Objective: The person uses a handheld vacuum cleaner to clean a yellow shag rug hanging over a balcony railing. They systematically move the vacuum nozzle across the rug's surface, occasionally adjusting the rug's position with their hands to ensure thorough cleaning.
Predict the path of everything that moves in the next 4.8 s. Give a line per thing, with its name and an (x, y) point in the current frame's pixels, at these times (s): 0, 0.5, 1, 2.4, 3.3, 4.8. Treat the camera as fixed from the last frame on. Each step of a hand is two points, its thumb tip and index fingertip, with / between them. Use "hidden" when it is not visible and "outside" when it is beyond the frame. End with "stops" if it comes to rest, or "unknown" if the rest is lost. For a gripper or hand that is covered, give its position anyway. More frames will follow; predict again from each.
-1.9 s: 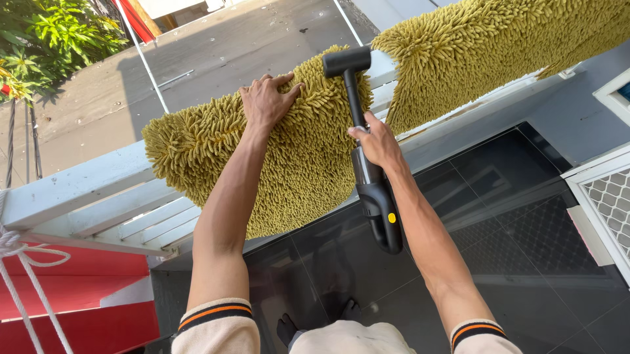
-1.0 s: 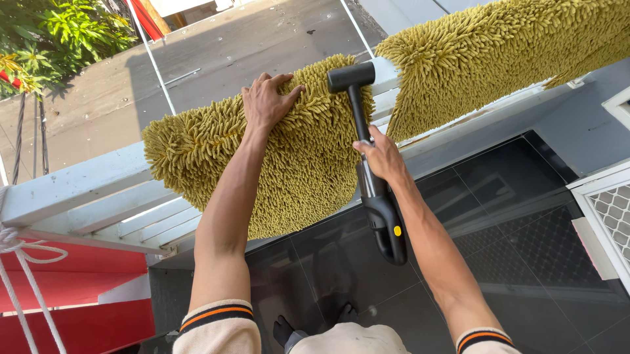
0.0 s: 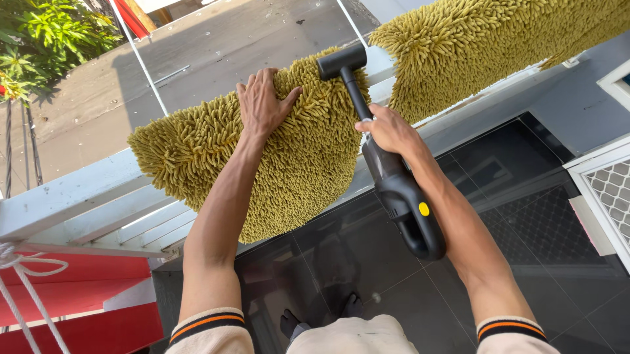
black handheld vacuum cleaner: (384, 165) (361, 160) (374, 193) (345, 204) (282, 206) (301, 242)
left hand: (303, 88)/(276, 69) (293, 86)/(281, 77) (290, 85)/(280, 77) (218, 121)/(193, 122) (219, 113)/(196, 125) (181, 132)/(196, 127)
right hand: (354, 122)/(371, 106) (338, 116)/(349, 117) (347, 151)/(356, 143) (323, 162)/(339, 163) (256, 162)/(269, 163) (272, 202)/(286, 191)

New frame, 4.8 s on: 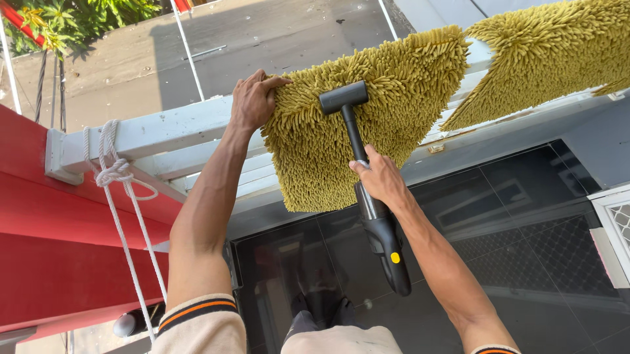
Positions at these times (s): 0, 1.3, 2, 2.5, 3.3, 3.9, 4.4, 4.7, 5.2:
black handheld vacuum cleaner: (372, 203) (317, 211) (322, 183) (383, 173) (403, 109) (385, 47) (417, 32) (459, 20) (534, 16)
left hand: (274, 84)/(287, 82) (273, 46)/(291, 77) (276, 80)/(286, 77) (281, 96)/(281, 72) (305, 112)/(275, 99) (357, 114)/(353, 97) (379, 99)/(358, 83) (371, 100)/(353, 93) (367, 103)/(350, 79)
right hand: (351, 161)/(363, 154) (291, 167)/(309, 172) (308, 140)/(319, 141) (349, 141)/(358, 140) (359, 103)/(355, 85) (337, 73)/(332, 62) (365, 63)/(362, 56) (403, 56)/(400, 46) (470, 47)/(465, 38)

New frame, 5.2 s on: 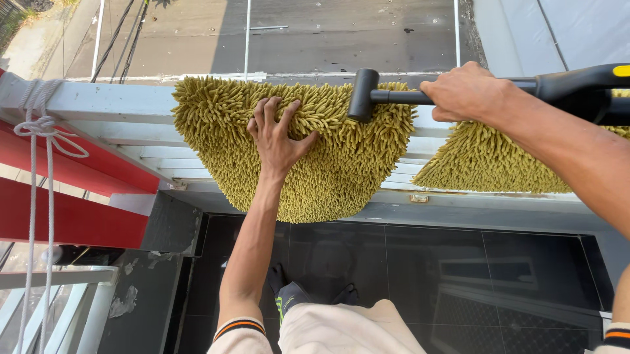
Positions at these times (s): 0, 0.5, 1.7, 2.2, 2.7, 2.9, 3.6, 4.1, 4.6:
black handheld vacuum cleaner: (522, 93) (547, 73) (414, 91) (523, 108) (472, 130) (423, 143) (445, 93) (411, 86) (348, 84)
yellow shag rug: (293, 148) (293, 148) (293, 148) (293, 148) (293, 148) (288, 139) (292, 95) (296, 112) (290, 117)
left hand: (316, 133)/(298, 103) (307, 130)/(285, 100) (301, 130)/(267, 126) (293, 130)/(262, 102) (287, 110)/(266, 93) (264, 98)/(262, 88) (183, 39)/(178, 36) (213, 58)/(202, 52) (205, 80)/(186, 59)
right hand: (442, 106)/(442, 95) (466, 59)/(472, 47) (352, 107)/(349, 93) (447, 116)/(450, 106) (418, 87)/(435, 75) (379, 99)/(399, 106) (408, 39)/(425, 32) (363, 46)/(385, 29) (280, 68)/(290, 50)

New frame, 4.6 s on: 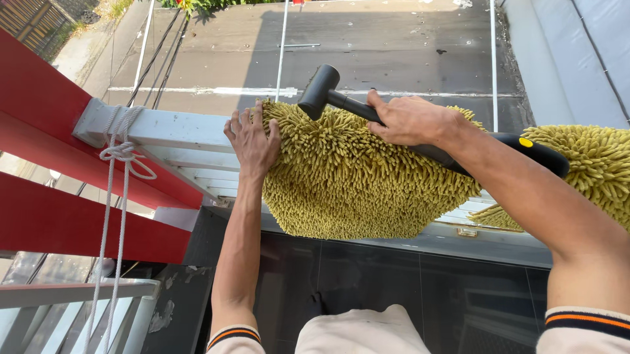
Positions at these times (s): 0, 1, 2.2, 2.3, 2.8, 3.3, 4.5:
black handheld vacuum cleaner: (443, 149) (491, 112) (392, 141) (404, 135) (530, 161) outside (503, 190)
left hand: (273, 121)/(256, 99) (285, 155)/(264, 146) (284, 161)/(256, 159) (285, 159)/(261, 156) (282, 159)/(255, 160) (277, 163)/(247, 162) (266, 168)/(252, 157)
right hand: (367, 126)/(375, 104) (408, 133)/(377, 120) (321, 150)/(294, 127) (333, 148)/(304, 127) (443, 165)/(408, 142) (563, 187)/(530, 160) (422, 181)/(396, 153)

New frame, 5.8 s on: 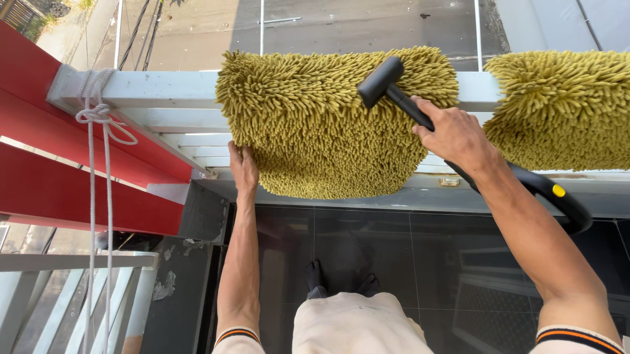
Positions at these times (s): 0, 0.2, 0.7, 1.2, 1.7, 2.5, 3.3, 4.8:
black handheld vacuum cleaner: (487, 165) (440, 146) (390, 128) (568, 150) (438, 139) (446, 140) (503, 156) (505, 186)
right hand: (416, 128)/(416, 96) (364, 120)/(356, 84) (327, 126)/(302, 102) (484, 135)/(467, 106) (367, 133)/(348, 101) (378, 133)/(356, 100) (426, 134)/(413, 96) (479, 145)/(487, 129)

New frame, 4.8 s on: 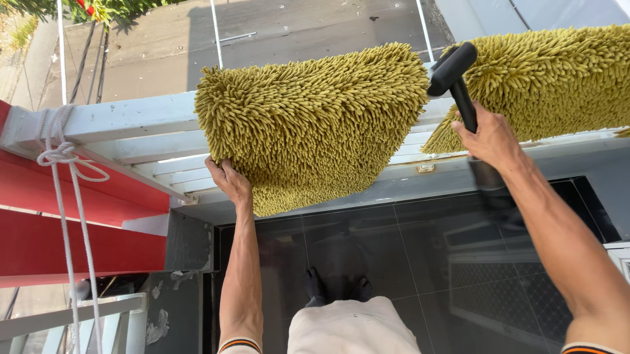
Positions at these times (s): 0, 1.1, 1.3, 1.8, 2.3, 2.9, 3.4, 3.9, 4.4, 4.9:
black handheld vacuum cleaner: (482, 162) (448, 124) (448, 126) (406, 99) (343, 74) (484, 71) (568, 69) (389, 99) (340, 90) (452, 100)
yellow shag rug: (310, 128) (324, 133) (321, 125) (319, 120) (316, 125) stops
left hand: (221, 160)/(219, 150) (222, 126)/(223, 119) (219, 130)/(222, 126) (225, 132)/(225, 130) (227, 128)/(229, 130) (248, 117)/(229, 100) (251, 119)/(233, 100) (233, 141)/(214, 129) (243, 146)/(234, 135) (240, 149)/(233, 144)
right hand: (452, 127)/(457, 111) (421, 73)/(433, 57) (421, 76)/(433, 64) (325, 85)/(325, 64) (262, 100)/(248, 81) (388, 99)/(374, 78) (453, 92)/(439, 71) (290, 113)/(279, 90) (254, 120)/(240, 104) (354, 113)/(339, 96)

